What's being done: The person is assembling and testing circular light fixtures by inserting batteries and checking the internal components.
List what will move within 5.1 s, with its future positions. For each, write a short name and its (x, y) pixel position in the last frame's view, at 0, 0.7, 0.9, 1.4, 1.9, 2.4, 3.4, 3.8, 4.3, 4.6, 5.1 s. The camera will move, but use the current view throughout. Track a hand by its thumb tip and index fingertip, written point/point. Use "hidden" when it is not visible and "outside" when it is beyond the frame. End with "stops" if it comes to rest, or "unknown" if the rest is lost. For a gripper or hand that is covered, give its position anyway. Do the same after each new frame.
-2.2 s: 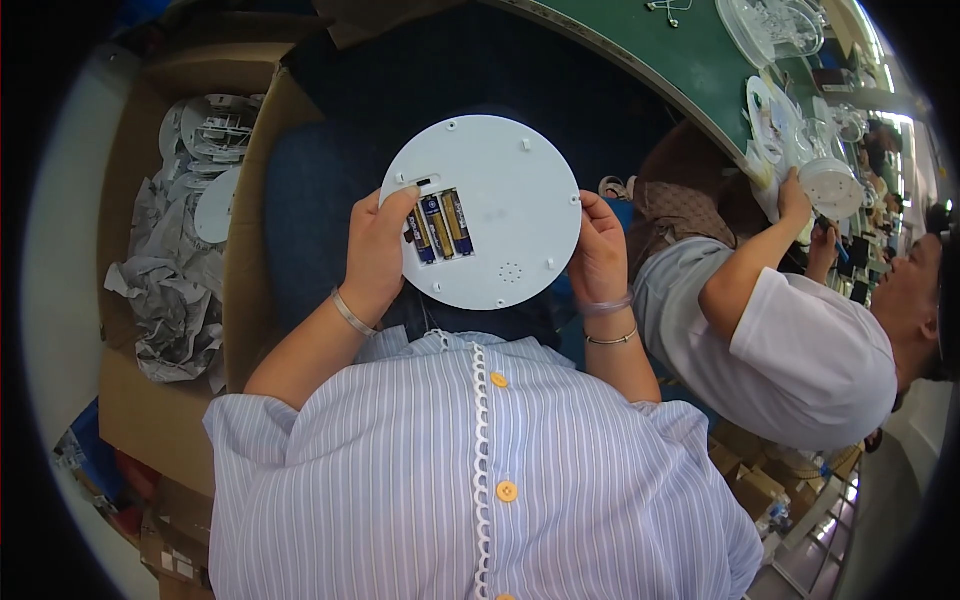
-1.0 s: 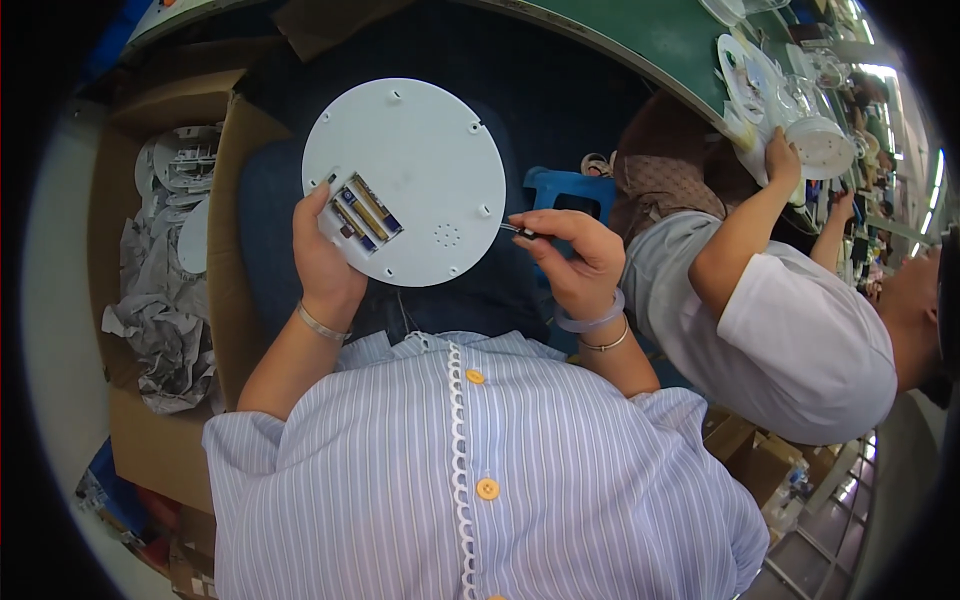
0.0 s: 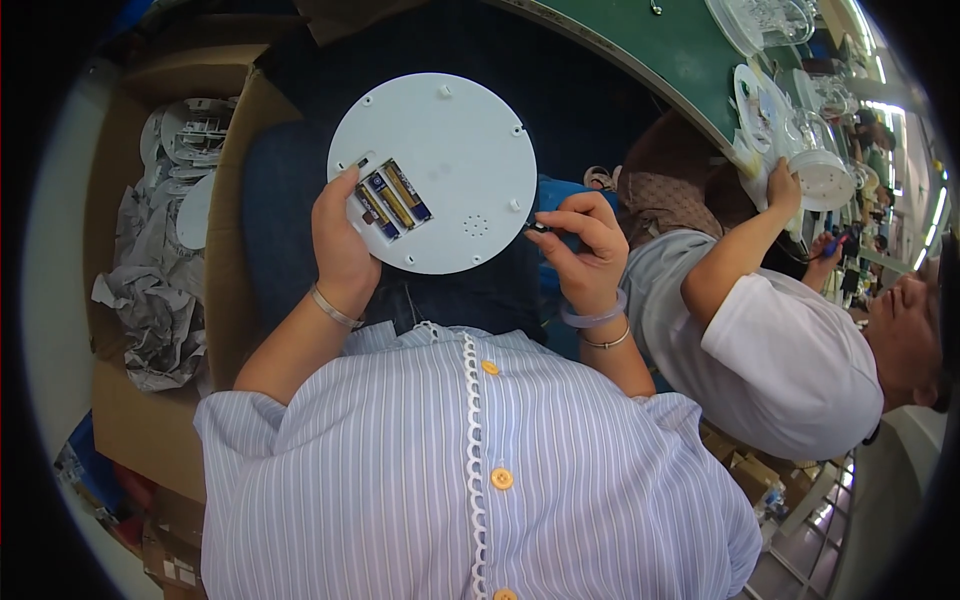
round white light base: (432, 172) (456, 199) (466, 212) (477, 210) (457, 241) (450, 271) (459, 266) (474, 237) (446, 232) (441, 238) (460, 227)
blue and gold battery: (406, 190) (434, 211) (447, 223) (459, 225) (454, 235) (450, 266) (553, 228) (519, 233) (485, 238) (475, 236) (503, 230)
blue and gold battery: (391, 199) (416, 217) (430, 228) (442, 235) (436, 238) (440, 260) (437, 259) hidden hidden hidden (456, 194)
blue and gold battery: (377, 211) (399, 225) (414, 235) (425, 243) (419, 239) (428, 255) (423, 254) (456, 214) (456, 198) (456, 190) (456, 178)
left hand: (345, 172)/(375, 161) (387, 183)/(410, 181) (408, 191)/(428, 187) (447, 210)/(441, 180) (464, 202)/(457, 187) (457, 189)/(456, 221) (438, 176)/(447, 237) (467, 183)/(471, 163) (431, 213)/(437, 175) (416, 216)/(429, 182) (460, 206)/(463, 188)
right hand: (534, 237)/(541, 217) (556, 204)/(542, 180) (551, 215)/(535, 190) (551, 214)/(541, 191) (472, 257)/(479, 200) (450, 287)/(458, 182) (563, 217)/(535, 220) (513, 228)/(509, 200) (460, 241)/(467, 214) (447, 241)/(454, 215) (495, 215)/(496, 197)

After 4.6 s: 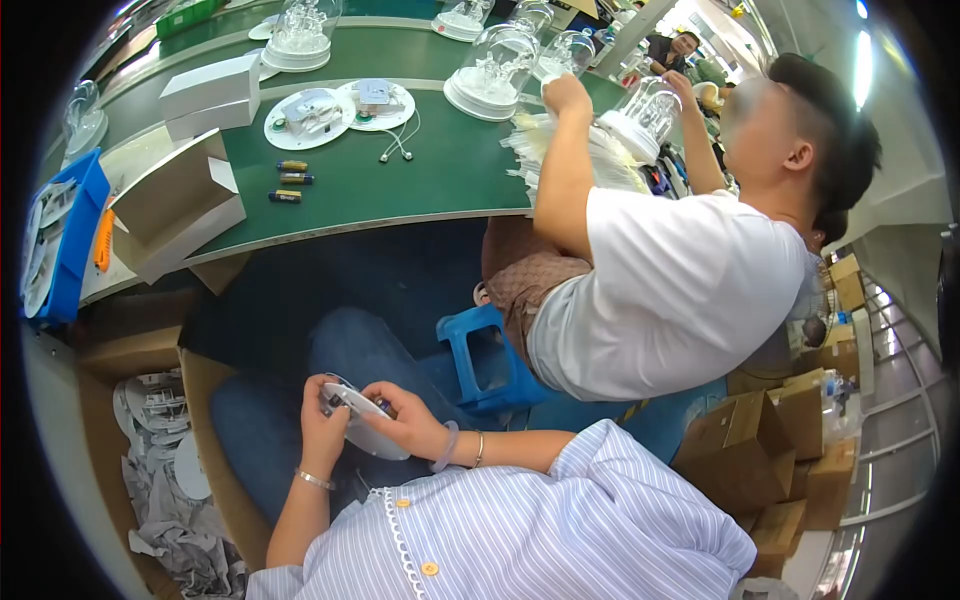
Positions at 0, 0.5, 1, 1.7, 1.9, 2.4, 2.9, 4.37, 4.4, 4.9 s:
round white light base: (365, 418) (373, 404) (371, 410) (372, 412) (373, 410) (372, 408) (377, 406) (310, 390) (306, 385) outside
blue and gold battery: (384, 405) (404, 389) (422, 375) hidden hidden hidden (402, 363) (400, 369) (397, 361) outside
blue and gold battery: hidden (358, 382) (303, 388) (328, 398) (331, 400) (332, 400) (329, 400) hidden hidden (260, 411)
blue and gold battery: (353, 380) (352, 370) (354, 378) (360, 379) (363, 377) (375, 367) (385, 356) (384, 371) (382, 363) hidden
left hand: (341, 411)/(335, 383) (365, 389)/(360, 375) (322, 381)/(309, 371) (339, 387)/(340, 385) (342, 389)/(342, 385) (344, 389)/(342, 385) (349, 391)/(343, 385) (321, 458)/(322, 452) (318, 457)/(320, 450) (274, 407)/(264, 404)
right hand: (366, 419)/(362, 398) (393, 381)/(390, 367) (403, 382)/(400, 367) (359, 390)/(361, 360) (361, 389)/(363, 359) (377, 380)/(364, 362) (387, 375)/(381, 367) (370, 382)/(374, 396) (369, 375)/(370, 389) outside

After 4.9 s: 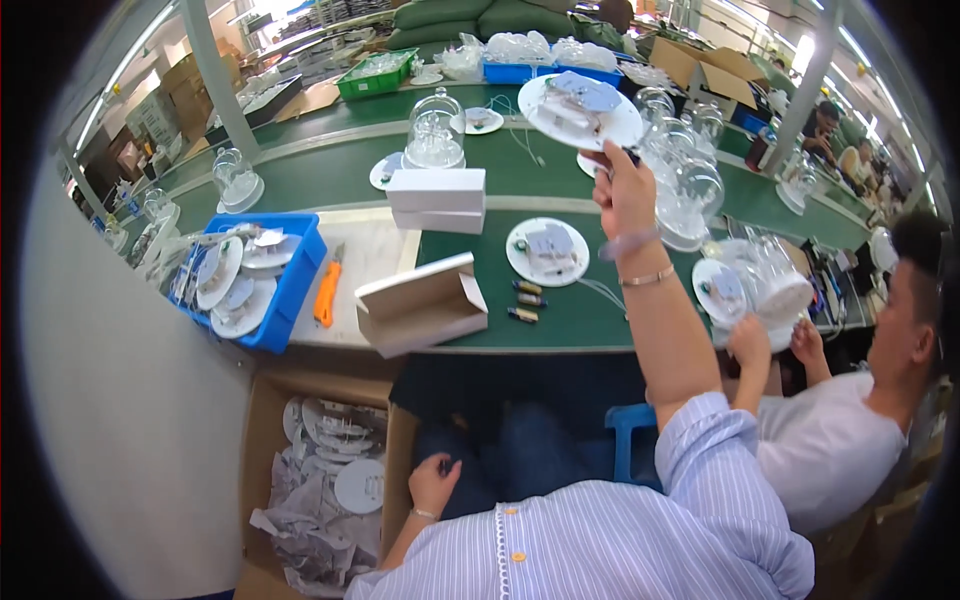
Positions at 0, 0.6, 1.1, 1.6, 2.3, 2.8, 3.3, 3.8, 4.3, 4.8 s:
round white light base: (579, 111) (476, 76) (486, 115) (476, 116) (476, 116) hidden hidden hidden hidden hidden
open white cardboard box: (422, 306) (422, 306) (422, 306) (422, 306) (422, 306) (422, 306) (425, 285) (326, 504) outside hidden
blue and gold battery: (631, 156) hidden hidden hidden (600, 405) (592, 415) (492, 461) (403, 491) (383, 463) hidden
blue and gold battery: (446, 466) hidden hidden (446, 457) hidden hidden (343, 533) hidden hidden hidden
left hand: (460, 466)/(450, 462) (475, 464)/(466, 458) (471, 455)/(460, 446) (455, 456)/(449, 453) outside outside (390, 523)/(398, 503) (337, 540)/(347, 537) outside unknown
right hand: (608, 146)/(603, 148) (488, 91)/(488, 97) (493, 127)/(493, 130) (494, 118)/(494, 121) (575, 404)/(564, 394) (568, 417)/(557, 408) (450, 306)/(450, 287) (394, 489)/(366, 493) (371, 469)/(352, 468) (379, 401)/(374, 399)

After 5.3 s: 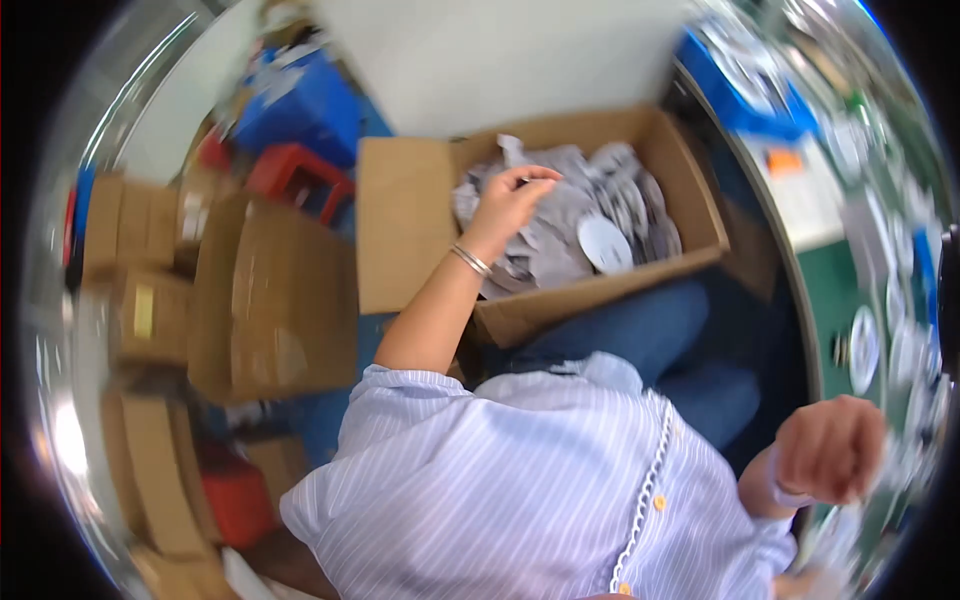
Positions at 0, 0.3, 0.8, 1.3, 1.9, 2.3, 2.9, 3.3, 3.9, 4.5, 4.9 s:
round white light base: (605, 244) (605, 244) (604, 236) (746, 295) (723, 389) (715, 392) stops
blue and gold battery: hidden hidden hidden (808, 412) (754, 432) (710, 416) (719, 421) (727, 423) (738, 425) (749, 429) (717, 409)
blue and gold battery: hidden (559, 212) (617, 229) (693, 257) (697, 352) (692, 353) stops
blue and gold battery: hidden hidden hidden (800, 400) (755, 415) (711, 397) (721, 406) (722, 405) (709, 403) stops
left hand: (548, 184)/(555, 183) (576, 219)/(573, 220) (590, 232)/(578, 233) (711, 269)/(708, 271) (711, 370)/(704, 372) (705, 373)/(700, 372) stops
right hand: (853, 481)/(843, 489) (853, 519)/(847, 524) (863, 491)/(861, 501) (806, 399)/(797, 385) (748, 416)/(751, 409) (709, 409)/(718, 397) (720, 425)/(729, 407) (715, 410)/(732, 406) (722, 409)/(732, 411) (733, 416)/(747, 420) (708, 413)/(719, 403)

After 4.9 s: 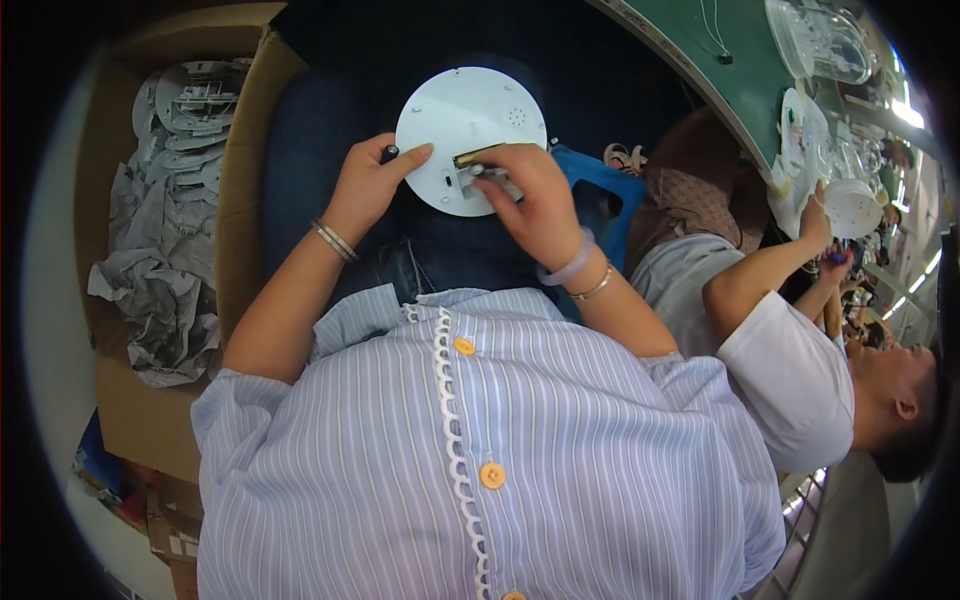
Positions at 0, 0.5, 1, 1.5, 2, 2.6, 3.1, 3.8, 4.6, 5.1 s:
round white light base: (471, 141) (469, 139) (475, 134) (471, 132) (469, 134) (469, 136) (478, 129) (461, 103) (421, 95) (357, 68)
blue and gold battery: (489, 171) (481, 168) (474, 168) (466, 169) (470, 164) (469, 167) (470, 155) (472, 134) (417, 135) (374, 98)
blue and gold battery: (389, 153) (385, 150) (395, 150) (390, 150) (387, 151) (395, 147) (404, 156) (477, 151) (424, 158) (389, 114)
blue and gold battery: (475, 156) (476, 151) (473, 151) (468, 147) (471, 147) (468, 153) (468, 140) (468, 118) (410, 111) (359, 83)
left hand: (430, 150)/(427, 145) (430, 146)/(424, 145) (442, 150)/(433, 142) (436, 146)/(427, 144) (449, 165)/(419, 135) (446, 167)/(416, 136) (437, 166)/(421, 140) (419, 131)/(420, 120) (350, 141)/(380, 119) (307, 130)/(333, 100)
right hand: (484, 187)/(482, 164) (501, 157)/(548, 111) (500, 175)/(506, 142) (491, 176)/(485, 156) (515, 155)/(531, 127) (522, 152)/(549, 126) (419, 161)/(410, 138) (514, 155)/(541, 119) (467, 214)/(470, 151) (525, 192)/(509, 188)

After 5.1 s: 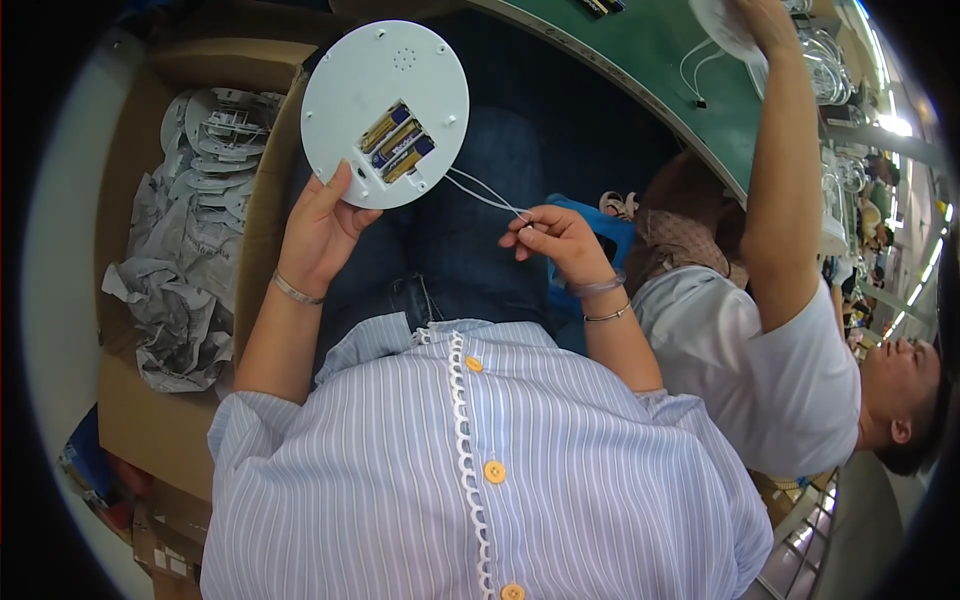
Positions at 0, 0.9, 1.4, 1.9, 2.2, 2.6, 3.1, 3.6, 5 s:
round white light base: (384, 114) (100, 353) (126, 372) (526, 118) (784, 4) (725, 56) (708, 47) stops
round white light base: hidden hidden hidden hidden hidden hidden (225, 127) (220, 132) (329, 228)
bunch of three batteries: (602, 6) (602, 6) (602, 6) (602, 6) (602, 6) (602, 6) outside outside (418, 163)
left hand: (337, 165)/(360, 141) (140, 308)/(162, 305) (107, 316)/(144, 279) (389, 153)/(414, 125) (259, 161)/(256, 143) (224, 195)/(220, 179) (234, 167)/(238, 157) (229, 167)/(228, 165) (249, 189)/(321, 208)
right hand: (524, 231)/(510, 228) (427, 333)/(391, 302) (371, 297)/(341, 248) (657, 139)/(613, 111) (815, 71)/(800, 65) (731, 75)/(721, 81) (591, 6)/outside outside (414, 189)/(399, 168)

